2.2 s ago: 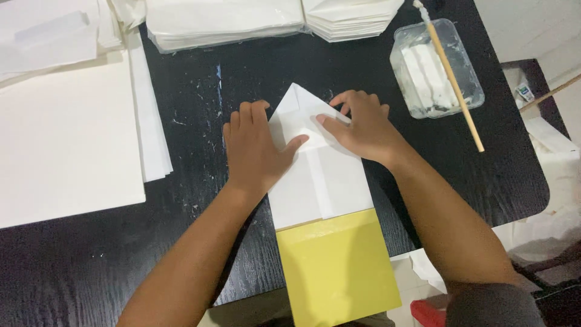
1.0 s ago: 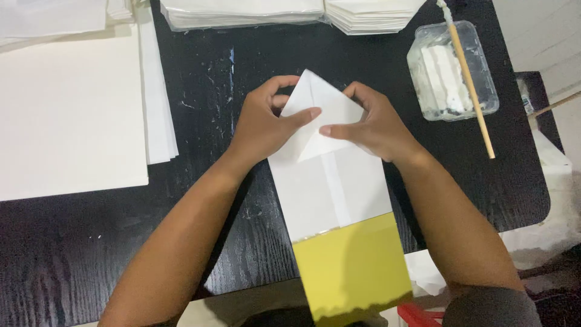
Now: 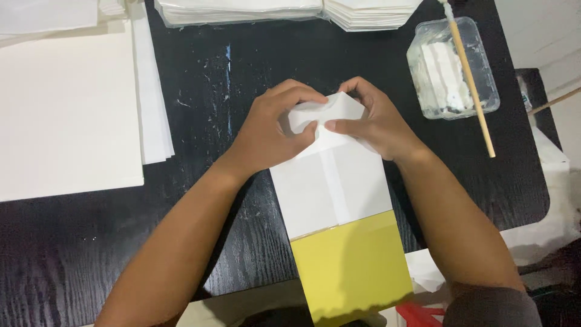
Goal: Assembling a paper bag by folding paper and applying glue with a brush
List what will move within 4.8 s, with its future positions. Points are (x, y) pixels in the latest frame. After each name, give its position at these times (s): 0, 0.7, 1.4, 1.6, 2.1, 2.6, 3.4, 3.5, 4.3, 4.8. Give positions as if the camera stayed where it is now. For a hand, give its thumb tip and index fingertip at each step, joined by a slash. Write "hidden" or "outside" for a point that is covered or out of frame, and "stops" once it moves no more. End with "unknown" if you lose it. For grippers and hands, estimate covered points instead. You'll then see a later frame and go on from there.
left hand: (316, 121)/(328, 101) (308, 108)/(314, 85) (311, 107)/(320, 87) (310, 116)/(321, 100) (318, 110)/(328, 98) (322, 129)/(319, 90) (285, 90)/(305, 85) (308, 117)/(315, 86) (319, 129)/(318, 79) (292, 96)/(313, 82)
right hand: (327, 124)/(335, 97) (322, 129)/(330, 102) (325, 128)/(332, 100) (324, 129)/(331, 99) (333, 120)/(338, 92) (329, 118)/(338, 96) (326, 118)/(338, 100) (328, 114)/(340, 99) (337, 137)/(335, 76) (332, 113)/(335, 81)

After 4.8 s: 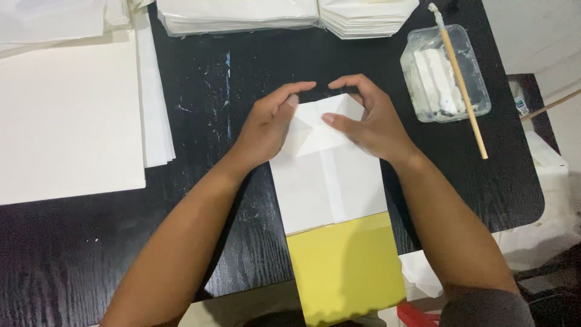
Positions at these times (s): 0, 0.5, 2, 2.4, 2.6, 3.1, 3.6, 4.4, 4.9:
white folded paper bag: (328, 163) (326, 163) (327, 163) (327, 161) (327, 161) (325, 153) (325, 145) (327, 160) (335, 86)
yellow cardboard template: (343, 252) (342, 251) (343, 252) (343, 250) (343, 251) (347, 246) (345, 238) (329, 254) (224, 140)
left hand: (290, 100)/(310, 87) (317, 130)/(317, 84) (317, 128)/(317, 86) (302, 110)/(309, 85) (315, 132)/(312, 88) (313, 127)/(305, 79) (294, 104)/(302, 81) (305, 111)/(312, 101) (312, 122)/(306, 107)
right hand: (329, 117)/(331, 86) (326, 123)/(328, 87) (348, 96)/(331, 87) (342, 105)/(333, 85) (329, 120)/(329, 86) (344, 121)/(334, 81) (336, 140)/(338, 72) (339, 111)/(338, 102) (409, 54)/(408, 34)

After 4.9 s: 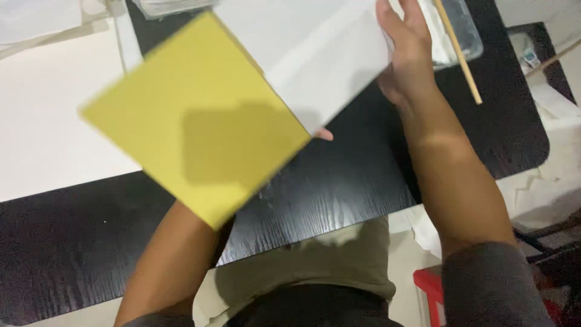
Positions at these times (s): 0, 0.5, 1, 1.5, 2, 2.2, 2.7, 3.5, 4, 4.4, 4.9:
white folded paper bag: (309, 50) (276, 72) (273, 68) outside outside outside outside outside outside outside outside
yellow cardboard template: (204, 118) (145, 145) (115, 140) (96, 77) (151, 92) (157, 93) (158, 93) (172, 96) (174, 95) (171, 96) (176, 97)
left hand: (288, 90)/(284, 77) (295, 172)/(269, 184) (246, 185)/(238, 152) (137, 144)/(115, 125) (138, 142)/(164, 126) (146, 139)/(168, 140) (141, 139)/(155, 121) (185, 152)/(167, 132) (193, 160)/(164, 136) (190, 157)/(160, 134) (201, 135)/(191, 115)
right hand: (380, 3)/outside (354, 40)/(356, 37) (354, 43)/(361, 56) outside unknown

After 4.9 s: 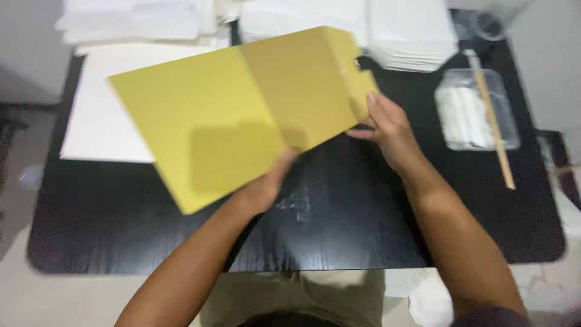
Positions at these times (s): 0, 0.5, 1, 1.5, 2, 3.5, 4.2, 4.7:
yellow cardboard template: (251, 109) (351, 173) (342, 179) (341, 179) (337, 193) stops
white paper sheet: (102, 114) (150, 100) (148, 100) (139, 83) (135, 99) (91, 85) (100, 122) (218, 116)
left hand: (276, 144)/(264, 126) (220, 168)/(211, 131) (170, 138)/(180, 121) (165, 121)/(159, 106) (179, 147)/(183, 136) (105, 109)/(114, 101) outside (56, 160)/(33, 146)
right hand: (371, 94)/(366, 79) (379, 94)/(385, 79) (363, 103)/(368, 91) (350, 108)/(354, 91) (187, 63)/(160, 27) (167, 16)/outside (124, 52)/(111, 38) (391, 51)/(378, 61)

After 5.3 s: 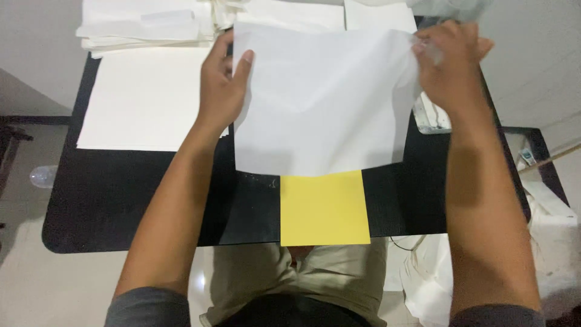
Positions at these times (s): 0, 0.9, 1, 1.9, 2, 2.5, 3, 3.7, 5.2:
yellow cardboard template: (322, 195) (321, 199) (321, 198) (212, 110) (194, 106) (250, 137) (301, 144) (314, 159) (323, 161)
white paper sheet: (322, 100) (312, 113) (312, 113) (321, 115) (319, 110) (316, 115) (352, 126) (324, 69) (324, 69)
left hand: (249, 53)/(248, 37) (242, 69)/(269, 67) (245, 72)/(264, 67) (148, 46)/(151, 34) (129, 48)/(130, 34) (198, 50)/(200, 44) (278, 58)/(279, 58) (300, 80)/(302, 79) (302, 83)/(301, 84)
right hand: (416, 49)/(411, 44) (348, 101)/(350, 81) (347, 101)/(349, 80) (343, 110)/(348, 83) (342, 108)/(349, 82) (342, 105)/(352, 80) (349, 100)/(362, 78) (359, 102)/(362, 76) (360, 96)/(362, 76)

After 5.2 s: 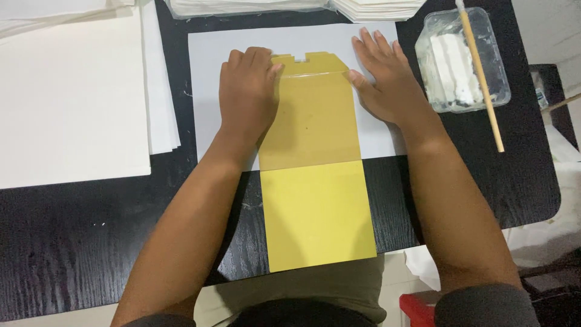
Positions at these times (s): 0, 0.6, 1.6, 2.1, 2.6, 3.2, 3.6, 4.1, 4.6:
white paper sheet: (300, 41) (300, 41) (292, 43) (350, 93) (356, 103) (351, 97) stops
left hand: (272, 65)/(271, 65) (285, 79)/(277, 50) (312, 111)/(303, 70) (311, 111)/(300, 72) (313, 110)/(299, 73) (309, 111)/(299, 73) (309, 111)/(299, 73) (306, 111)/(297, 73) (312, 111)/(298, 72)
right hand: (354, 73)/(355, 40) (351, 75)/(355, 39) (352, 71)/(362, 43) (374, 77)/(413, 42) (397, 95)/(403, 108) (398, 89)/(412, 70) (391, 77)/(411, 66) (391, 76)/(407, 79) (397, 120)/(412, 135)

